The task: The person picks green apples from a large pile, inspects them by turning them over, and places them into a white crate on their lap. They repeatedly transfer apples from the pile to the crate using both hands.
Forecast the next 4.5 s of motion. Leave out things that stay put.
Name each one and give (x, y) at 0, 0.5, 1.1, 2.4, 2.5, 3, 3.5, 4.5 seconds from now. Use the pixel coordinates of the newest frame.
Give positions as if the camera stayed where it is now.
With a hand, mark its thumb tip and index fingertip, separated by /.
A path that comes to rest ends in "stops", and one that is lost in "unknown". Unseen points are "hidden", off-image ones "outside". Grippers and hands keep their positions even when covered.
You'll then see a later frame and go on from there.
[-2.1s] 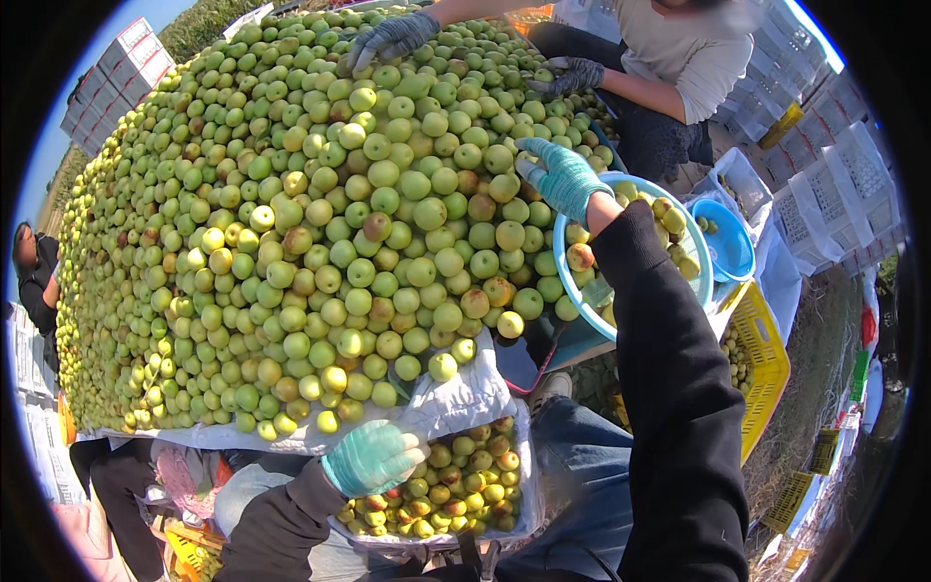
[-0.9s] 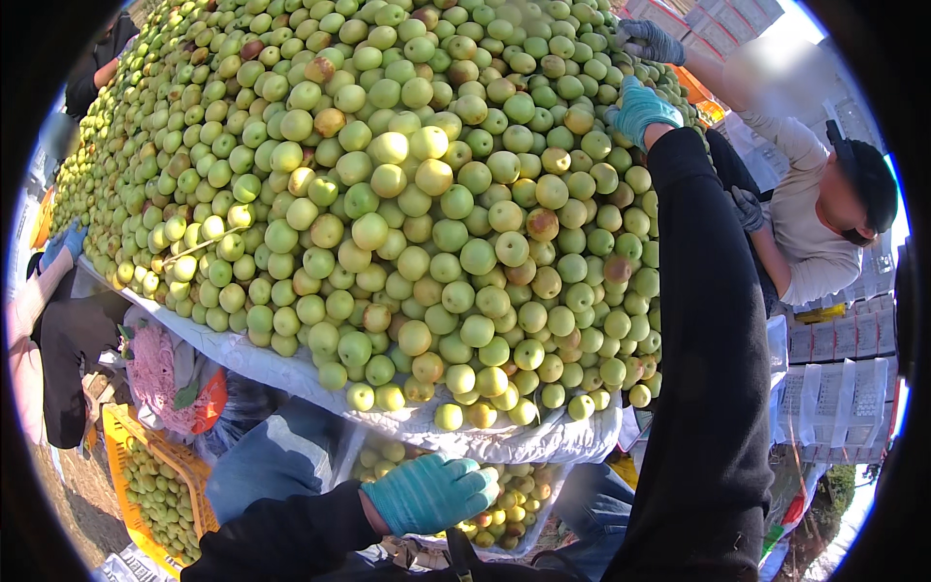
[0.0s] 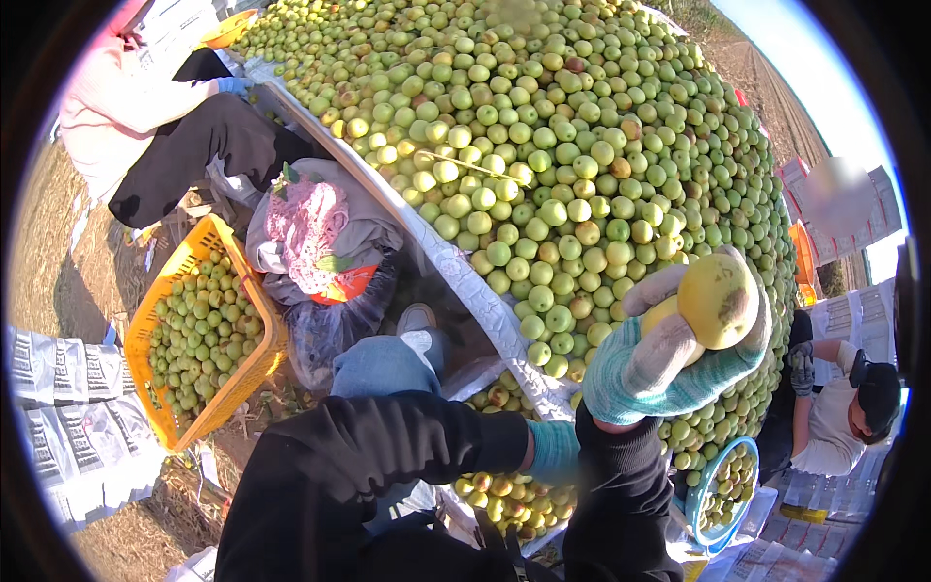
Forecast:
left hand: (580, 487)/(586, 481) (562, 495)/(562, 489) (572, 492)/(572, 484) (571, 448)/(575, 448) (571, 450)/(575, 450) (573, 460)/(585, 455) (568, 461)/(573, 453) (578, 460)/(576, 453)
right hand: (667, 308)/(743, 273) (523, 237)/(508, 244) (585, 143)/(585, 136) (651, 137)/(659, 127) (680, 162)/(694, 155) (740, 165)/(756, 162) (734, 156)/(742, 142) (508, 168)/(525, 149)

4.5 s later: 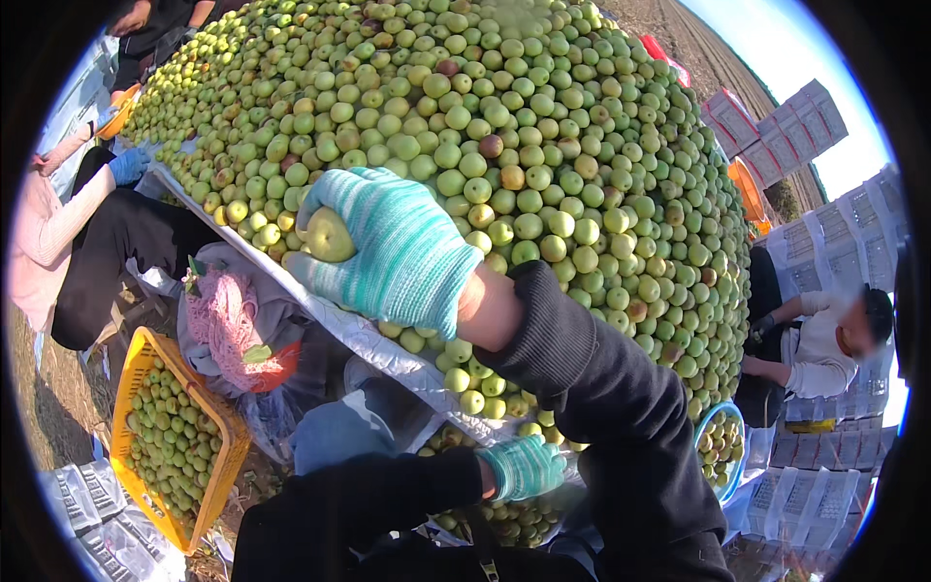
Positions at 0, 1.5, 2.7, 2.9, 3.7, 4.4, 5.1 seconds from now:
red-brown apple: hidden hidden (627, 148) (577, 185) (551, 534) hidden hidden
left hand: (543, 484)/(539, 478) (540, 492)/(536, 487) (530, 511)/(528, 507) (530, 514)/(528, 509) (471, 427)/(483, 413) (497, 442)/(512, 433) (502, 435)/(518, 426)
right hand: (373, 240)/(391, 205) (492, 158)/(480, 139) (617, 144)/(622, 148) (559, 198)/(562, 170) (541, 541)/(556, 527) (653, 509)/(667, 501) (706, 457)/(715, 451)

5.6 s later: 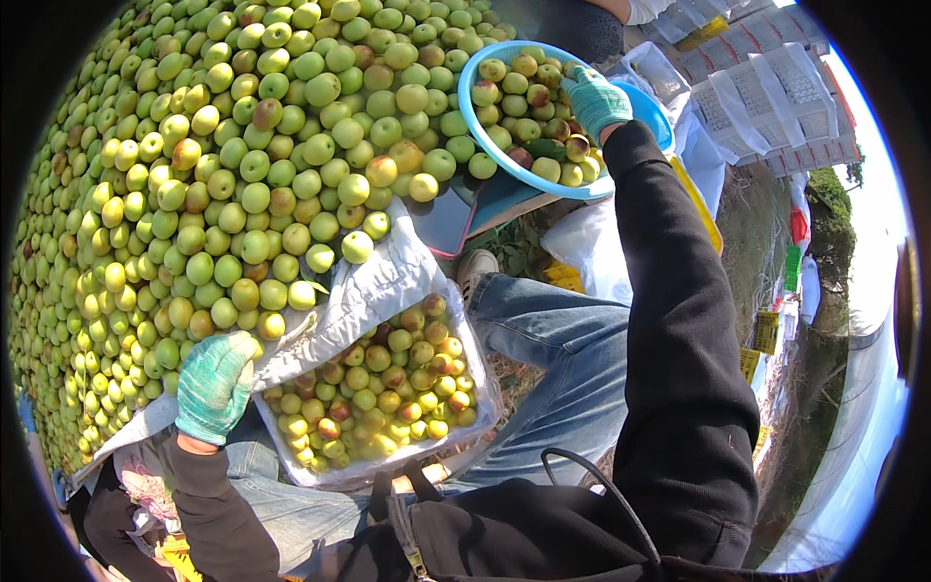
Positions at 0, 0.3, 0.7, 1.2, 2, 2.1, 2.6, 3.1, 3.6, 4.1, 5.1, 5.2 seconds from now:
yellow-green apple: hidden hidden (462, 291) (457, 372) hidden hidden hidden hidden hidden hidden hidden hidden
red-blotched apple: hidden hidden hidden hidden (449, 404) (456, 403) (481, 376) (485, 376) (464, 358) (386, 312) hidden hidden
left hand: (252, 366)/(254, 345) (269, 361)/(266, 340) (225, 384)/(224, 366) (213, 381)/(211, 362) (232, 394)/(227, 376) (232, 397)/(228, 381) (232, 394)/(236, 375) (422, 415)/(436, 400) (415, 416)/(414, 391) (228, 417)/(220, 408) (261, 415)/(254, 412) (269, 416)/(267, 421)
right hand: (570, 84)/(570, 76) (573, 68)/(563, 66) (466, 319)/(456, 260) (442, 390)/(447, 360) (447, 419)/(438, 402) (455, 414)/(442, 396) (476, 397)/(468, 367) (485, 393)/(483, 371) (469, 375)/(466, 350) (390, 331)/(384, 298) (385, 409)/(387, 383) (442, 344)/(455, 331)

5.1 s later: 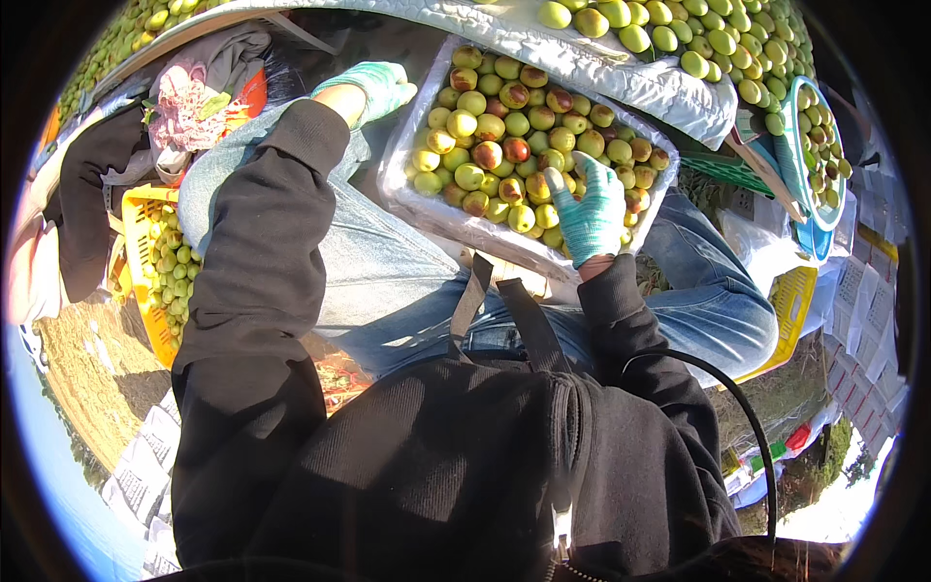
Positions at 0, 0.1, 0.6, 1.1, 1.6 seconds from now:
left hand: (412, 97)/(397, 94) (405, 111)/(387, 119) (397, 109)/(403, 130) (415, 78)/(410, 92) (356, 104)/(380, 96)
right hand: (555, 189)/(578, 171) (637, 190)/(644, 194) (626, 229)/(606, 221) (608, 227)/(586, 213) (622, 217)/(586, 198)

